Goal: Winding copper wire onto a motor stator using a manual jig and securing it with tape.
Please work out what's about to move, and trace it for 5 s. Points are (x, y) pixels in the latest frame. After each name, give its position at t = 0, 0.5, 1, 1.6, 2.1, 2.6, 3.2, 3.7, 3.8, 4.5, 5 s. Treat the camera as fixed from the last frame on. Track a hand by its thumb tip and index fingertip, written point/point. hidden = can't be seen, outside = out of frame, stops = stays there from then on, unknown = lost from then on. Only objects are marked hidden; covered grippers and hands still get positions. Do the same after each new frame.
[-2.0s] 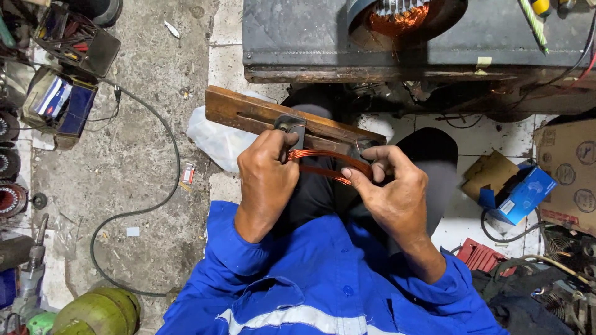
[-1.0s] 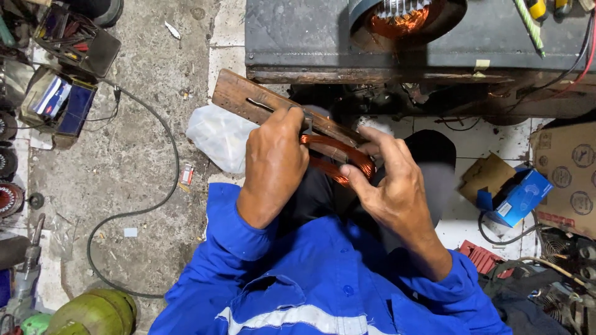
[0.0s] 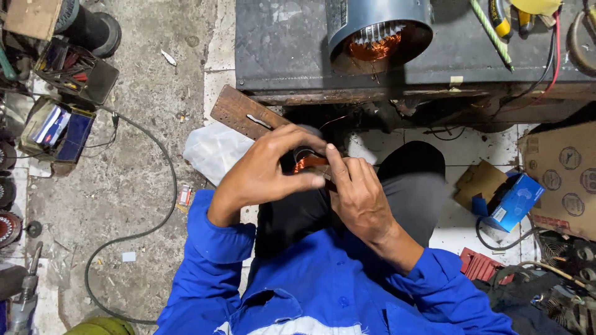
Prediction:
wooden winding jig: (277, 130) (275, 143) (195, 168) (251, 150) hidden hidden hidden hidden hidden hidden hidden
copper wire coil: (315, 165) (401, 161) (434, 159) (425, 165) (421, 160) (424, 164) (434, 143) (443, 153) (443, 150) (379, 160) (372, 178)
grey cylindrical motor stator: (380, 28) (380, 28) (380, 28) (380, 28) (380, 28) (380, 28) outside outside outside (389, 20) (389, 20)
left hand: (325, 181)/(327, 146) (302, 161)/(309, 131) (187, 178)/(173, 154) (249, 163)/(241, 159) (245, 146)/(242, 138) (337, 61)/outside (379, 46)/outside (379, 33)/outside (378, 38)/outside (348, 142)/(372, 166) (367, 154)/(364, 148)
right hand: (337, 170)/(329, 145) (367, 167)/(390, 128) (383, 164)/(415, 129) (385, 178)/(413, 135) (400, 176)/(427, 133) (406, 179)/(437, 140) (411, 163)/(446, 115) (419, 172)/(453, 125) (419, 170)/(452, 126) (388, 176)/(393, 139) (381, 195)/(382, 161)

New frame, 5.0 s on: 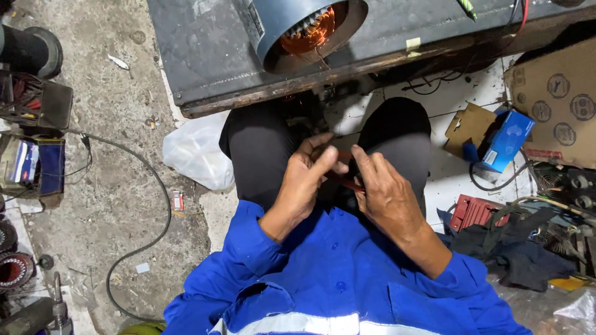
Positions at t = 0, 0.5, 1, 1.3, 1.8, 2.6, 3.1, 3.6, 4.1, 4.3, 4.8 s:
copper wire coil: (346, 169) (354, 173) (360, 169) (365, 164) (389, 169) (374, 134) (355, 114) (343, 117) (312, 81) (308, 78) (312, 90)
left hand: (334, 149)/(333, 138) (329, 144)/(338, 147) (327, 141)/(335, 144) (326, 138)/(334, 141) (354, 171)/(346, 141) (349, 130)/(336, 142) (333, 139)/(334, 119) (321, 134)/(315, 126) (293, 95)/(298, 97) (272, 83)/(281, 49) (254, 91)/(282, 65)
right hand: (360, 182)/(355, 149) (370, 175)/(371, 146) (374, 179)/(377, 150) (391, 171)/(394, 145) (425, 165)/(417, 155) (433, 130)/(403, 117) (419, 101)/(401, 90) (396, 106)/(384, 95) (354, 59)/(343, 49) (350, 61)/(341, 47) (364, 76)/(355, 60)

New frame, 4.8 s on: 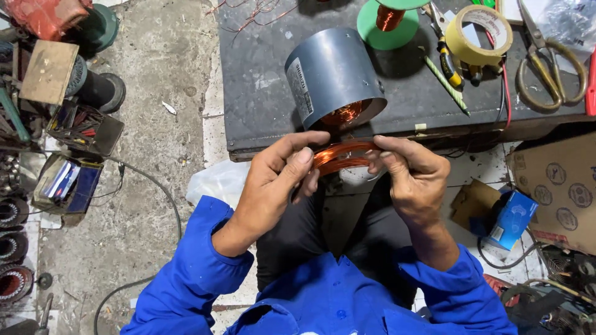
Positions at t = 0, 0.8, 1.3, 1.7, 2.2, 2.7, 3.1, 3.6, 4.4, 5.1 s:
copper wire coil: (343, 155) (347, 165) (344, 170) (342, 172) (338, 171) (330, 179) (327, 181) (323, 192) (381, 141) (395, 143)
left hand: (305, 152)/(324, 136) (319, 166)/(331, 154) (339, 167)/(348, 158) (319, 163)/(347, 149) (304, 167)/(328, 152) (299, 160)/(311, 146) (300, 172)/(306, 150) (310, 179)/(314, 159) (325, 152)/(342, 140) (334, 161)/(348, 150)
right hand: (381, 150)/(375, 138) (376, 162)/(370, 154) (348, 161)/(346, 140) (366, 157)/(354, 141) (367, 159)/(358, 152) (366, 165)/(354, 160) (359, 176)/(348, 165) (348, 199)/(332, 188) (397, 181)/(403, 164) (370, 171)/(358, 165)

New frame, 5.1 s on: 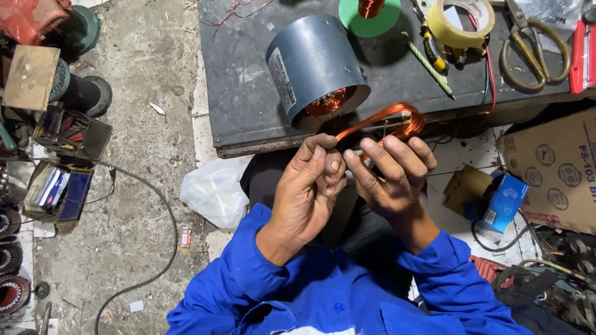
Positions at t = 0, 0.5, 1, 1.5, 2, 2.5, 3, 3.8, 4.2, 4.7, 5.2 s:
copper wire coil: (380, 128) (376, 132) (372, 132) (347, 161) (336, 172) (340, 164) (341, 166) (340, 163) (365, 143) (333, 152) (332, 148)
left hand: (320, 150)/(334, 139) (319, 151)/(333, 142) (319, 152)/(333, 142) (331, 169)/(345, 160) (327, 167)/(334, 158) (311, 158)/(314, 150) (314, 160)/(318, 148) (314, 150)/(316, 143) (318, 140)/(326, 136) (318, 139)/(325, 131) (317, 139)/(320, 136)
right hand: (356, 158)/(344, 153) (351, 158)/(344, 158) (348, 155)/(345, 156) (348, 167)/(347, 147) (341, 160)/(333, 160) (370, 153)/(359, 145) (371, 150)/(356, 146) (361, 165)/(357, 149) (327, 164)/(334, 160) (329, 159)/(331, 164) (327, 156)/(331, 160)

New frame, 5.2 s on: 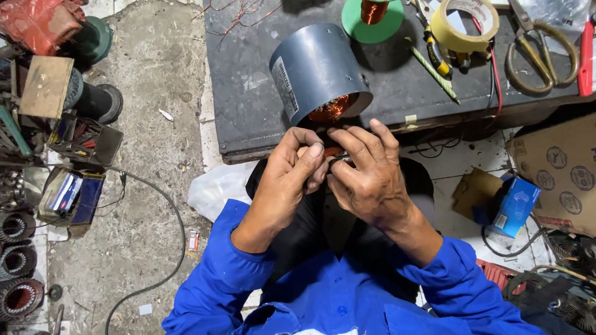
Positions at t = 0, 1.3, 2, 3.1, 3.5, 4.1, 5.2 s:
copper wire coil: (334, 154) (330, 149) (332, 148) (369, 128) (310, 136) (300, 146) (340, 111)
grey cylindrical motor stator: (320, 78) (320, 78) (320, 78) (321, 82) (271, 99) (265, 124) (295, 90)
left hand: (319, 146)/(322, 143) (309, 141)/(315, 138) (304, 138)/(310, 135) (334, 24)/(315, 56) (227, 59)/(227, 90) (206, 131)/(221, 151) (239, 71)/(252, 76)
right hand: (329, 162)/(333, 166) (333, 165)/(334, 160) (337, 159)/(345, 159) (358, 147)/(362, 137) (323, 138)/(329, 148) (314, 144)/(318, 151) (349, 120)/(353, 121)

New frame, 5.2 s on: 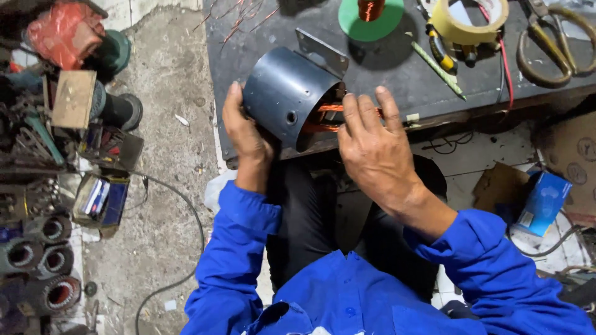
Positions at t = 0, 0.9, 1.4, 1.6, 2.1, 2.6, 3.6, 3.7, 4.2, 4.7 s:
left hand: (235, 84)/(249, 87) (287, 109)/(291, 88) (289, 114)/(295, 86) (290, 112)/(296, 80) (287, 111)/(293, 83) (289, 93)/(277, 88) (292, 96)/(288, 97) (292, 101)/(286, 101) (278, 103)/(285, 103) (275, 103)/(285, 99)
right hand: (345, 127)/(349, 127) (337, 135)/(345, 137) (335, 135)/(341, 139) (334, 136)/(341, 138) (335, 137)/(340, 138) (333, 127)/(331, 123) (325, 121)/(328, 126) (325, 121)/(327, 127) (325, 122)/(329, 130) (321, 130)/(323, 125)

